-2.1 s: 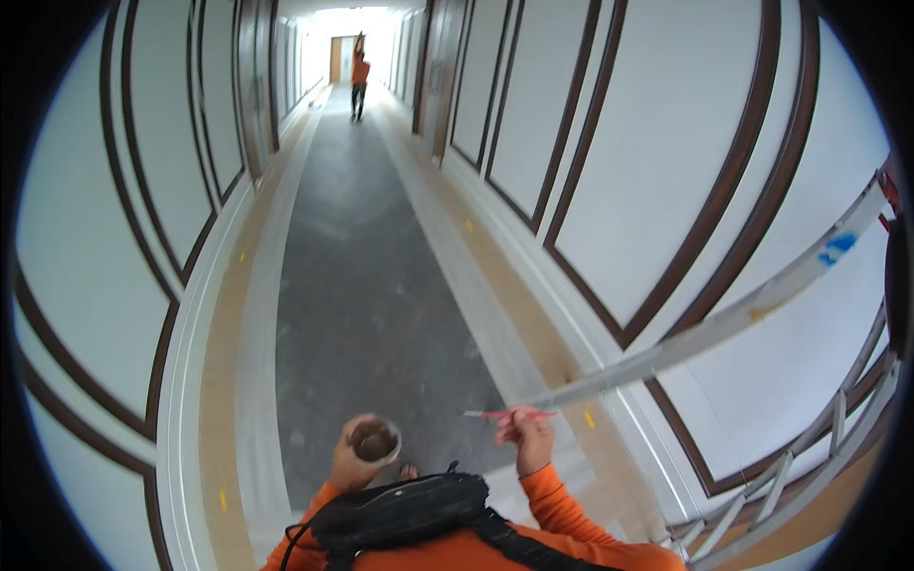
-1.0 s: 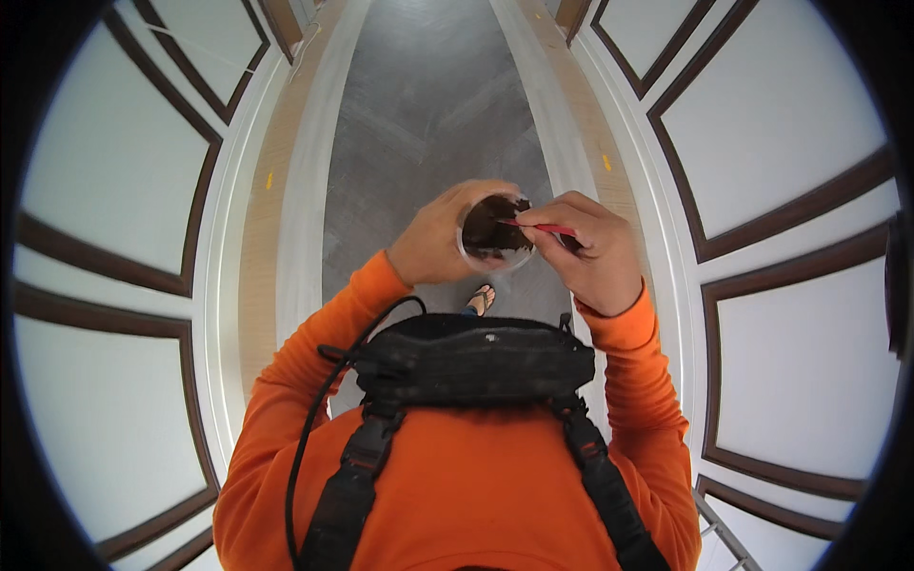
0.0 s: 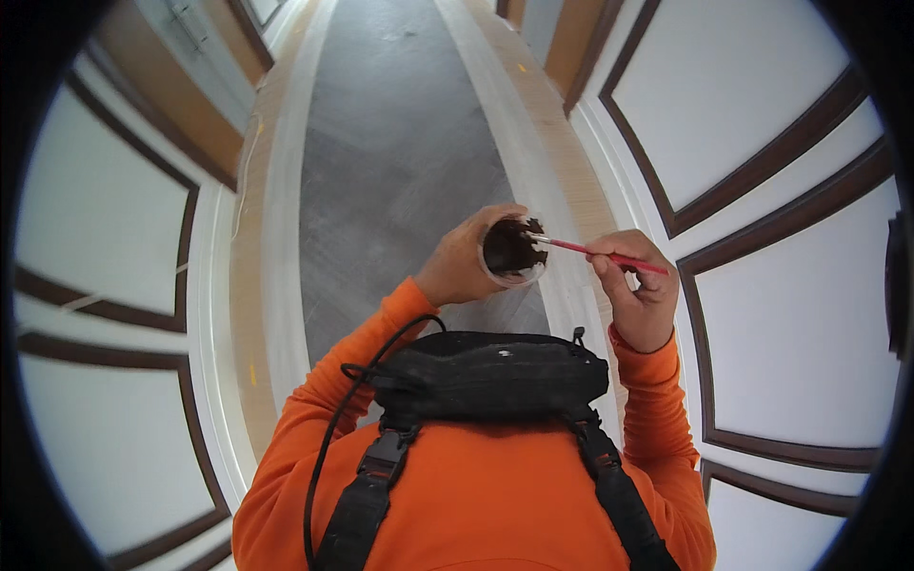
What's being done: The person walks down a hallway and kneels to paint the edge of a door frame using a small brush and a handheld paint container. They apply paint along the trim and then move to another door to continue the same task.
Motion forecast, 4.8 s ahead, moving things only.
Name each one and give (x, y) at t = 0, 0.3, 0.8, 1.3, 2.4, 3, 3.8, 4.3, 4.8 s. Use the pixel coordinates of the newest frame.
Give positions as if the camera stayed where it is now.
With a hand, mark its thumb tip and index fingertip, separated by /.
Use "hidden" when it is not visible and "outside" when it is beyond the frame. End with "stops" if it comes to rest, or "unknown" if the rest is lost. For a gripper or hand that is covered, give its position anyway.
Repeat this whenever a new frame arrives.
clear plastic cup of brown paint: (514, 250) (507, 130) (479, 53) (528, 20) (560, 12) stops
small red paintbrush: (596, 253) (569, 128) (524, 49) (569, 57) (577, 110) stops
left hand: (525, 275)/(522, 214) (520, 155)/(514, 106) (487, 67)/(487, 41) (532, 31)/(537, 15) (558, 1)/(566, 0) stops
right hand: (601, 256)/(598, 246) (588, 124)/(579, 125) (539, 47)/(535, 48) (580, 62)/(576, 59) (577, 114)/(577, 114) stops

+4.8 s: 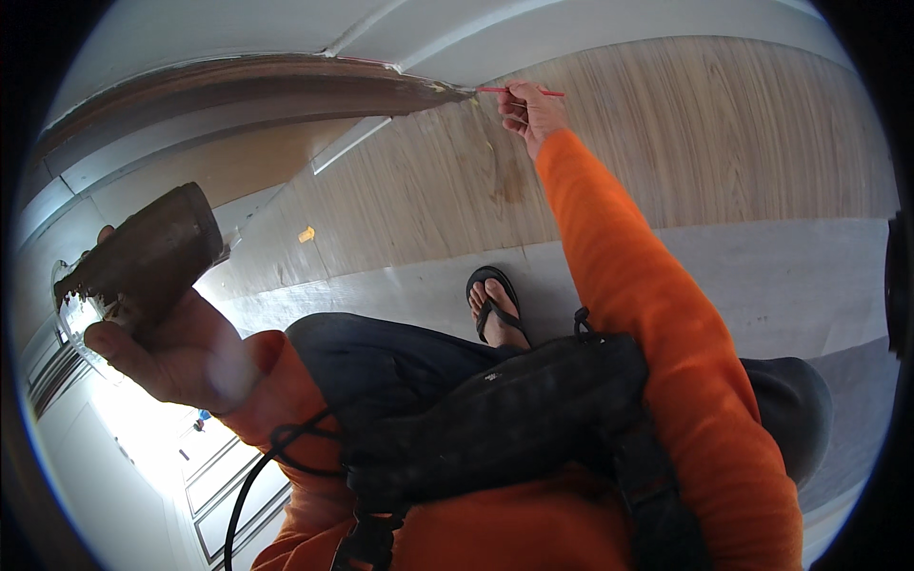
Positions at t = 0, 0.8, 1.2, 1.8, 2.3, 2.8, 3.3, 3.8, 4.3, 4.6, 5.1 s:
clear plastic cup of brown paint: (141, 258) (143, 262) (144, 268) (143, 262) (143, 267) (146, 261) (143, 274) (147, 279) (141, 292) (138, 301) (136, 304)
small red paintbrush: (513, 91) (516, 94) (515, 89) (518, 91) (510, 86) (515, 91) (508, 88) (500, 80) (511, 87) (498, 75) (500, 74)
left hand: (88, 343)/(91, 261) (90, 349)/(89, 264) (94, 357)/(90, 272) (90, 348)/(93, 260) (90, 361)/(90, 265) (96, 351)/(88, 268) (94, 368)/(88, 278) (100, 375)/(93, 277) (99, 392)/(87, 292) (100, 403)/(85, 302) (101, 407)/(83, 308)
right hand: (516, 86)/(511, 87) (516, 89)/(514, 90) (514, 85)/(513, 86) (516, 84)/(519, 87) (505, 78)/(508, 81) (517, 84)/(518, 89) (506, 83)/(508, 85) (499, 75)/(496, 77) (507, 81)/(508, 85) (497, 69)/(496, 72) (501, 69)/(499, 72)

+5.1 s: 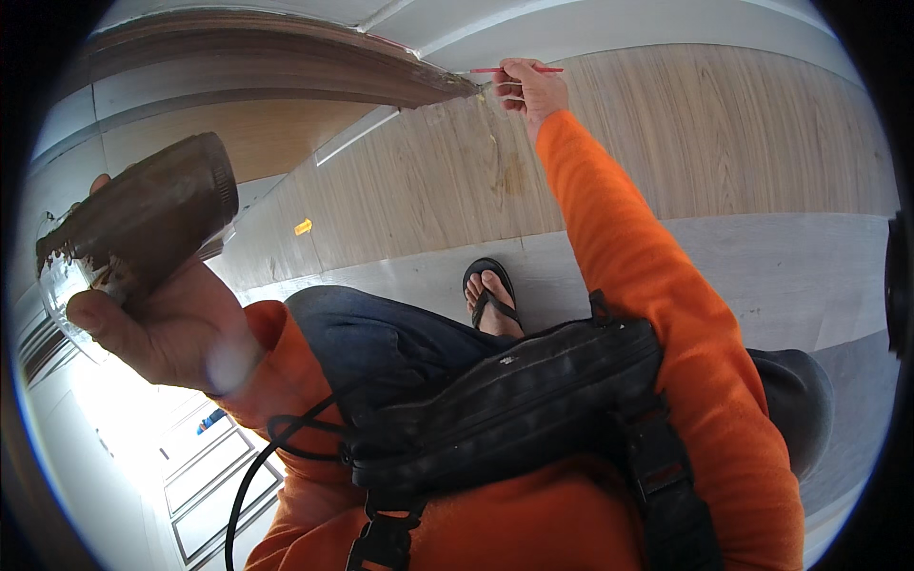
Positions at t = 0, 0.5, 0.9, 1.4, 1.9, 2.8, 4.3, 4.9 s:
clear plastic cup of brown paint: (140, 218) (151, 200) (148, 207) (146, 216) (147, 214) (149, 210) hidden (145, 218)
small red paintbrush: (508, 70) (517, 82) (513, 96) (511, 98) (516, 101) (521, 93) (509, 77) (513, 91)
left hand: (74, 314)/(82, 218) (80, 288)/(92, 194) (79, 295)/(87, 201) (78, 309)/(90, 208) unknown
right hand: (509, 65)/(507, 68) (512, 76)/(511, 77) (514, 89)/(508, 92) (513, 91)/(505, 94) (518, 93)/(512, 95) (520, 84)/(521, 89) (513, 70)/(510, 74) (517, 82)/(510, 87)

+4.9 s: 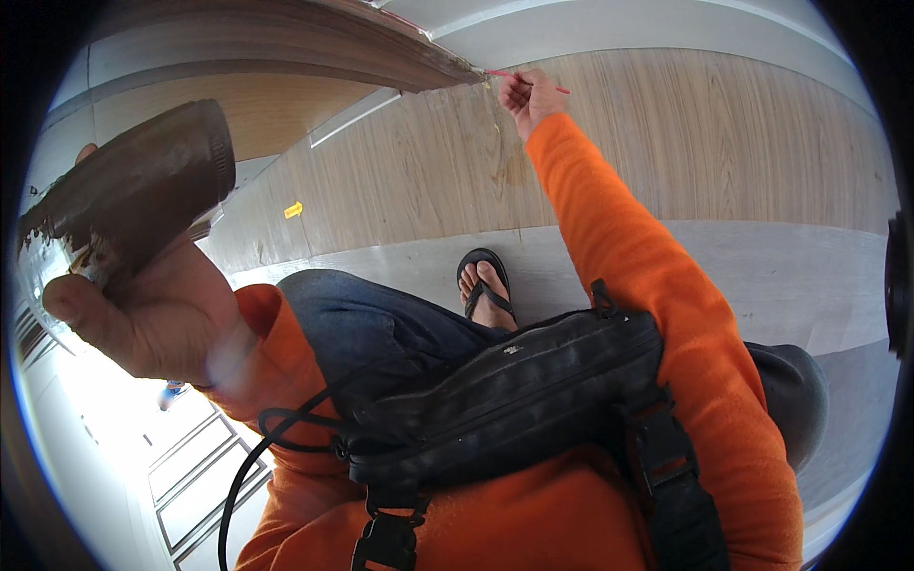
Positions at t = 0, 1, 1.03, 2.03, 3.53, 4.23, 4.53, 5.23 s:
small red paintbrush: (520, 80) (521, 79) (521, 77) (532, 85) (482, 139) (532, 89) (531, 79) (530, 78)
left hand: (54, 304)/(59, 196) (54, 299)/(58, 200) (54, 305)/(61, 198) (55, 341)/(59, 219) (50, 295)/(56, 201) (51, 292)/(68, 190) (54, 291)/(74, 185) unknown
right hand: (524, 72)/(517, 76) (526, 72)/(520, 76) (526, 71)/(520, 75) (534, 78)/(530, 81) (476, 120)/(472, 117) (534, 79)/(531, 84) (533, 71)/(530, 76) (530, 70)/(527, 74)

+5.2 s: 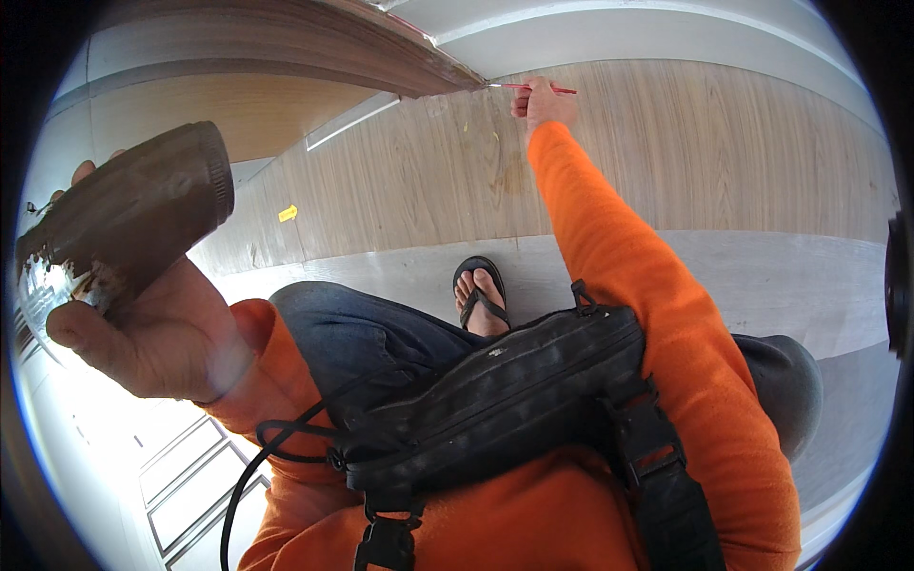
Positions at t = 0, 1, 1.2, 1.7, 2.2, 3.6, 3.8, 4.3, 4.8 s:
small red paintbrush: (531, 87) (527, 82) (524, 80) (519, 71) (523, 81) (524, 91) (526, 95) (524, 97) (526, 90)
right hand: (531, 80)/(528, 84) (527, 74)/(521, 77) (527, 73)/(522, 75) (526, 65)/(512, 64) (528, 72)/(515, 73) (529, 85)/(517, 84) stops

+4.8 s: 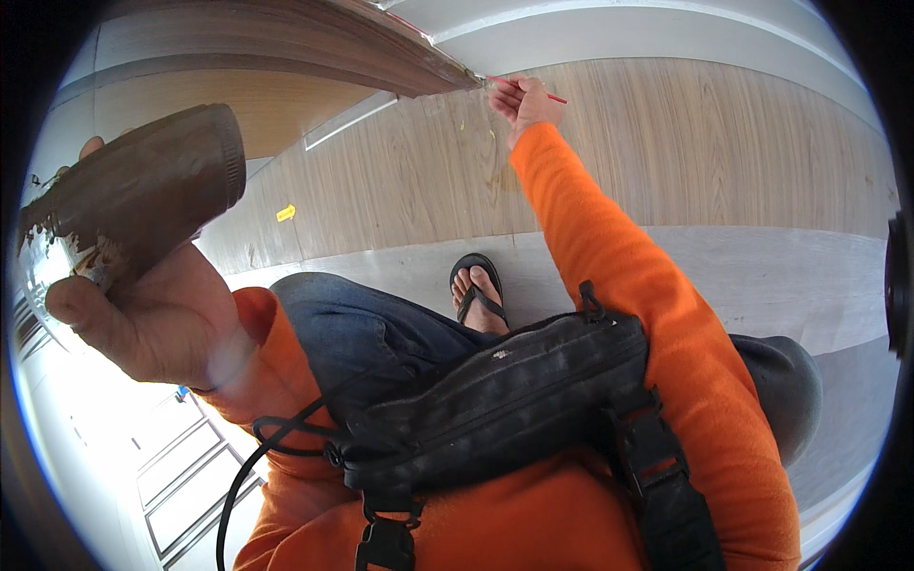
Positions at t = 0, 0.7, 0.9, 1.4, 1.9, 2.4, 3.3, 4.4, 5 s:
left hand: (52, 306)/(66, 184) (51, 331)/(53, 209) unknown

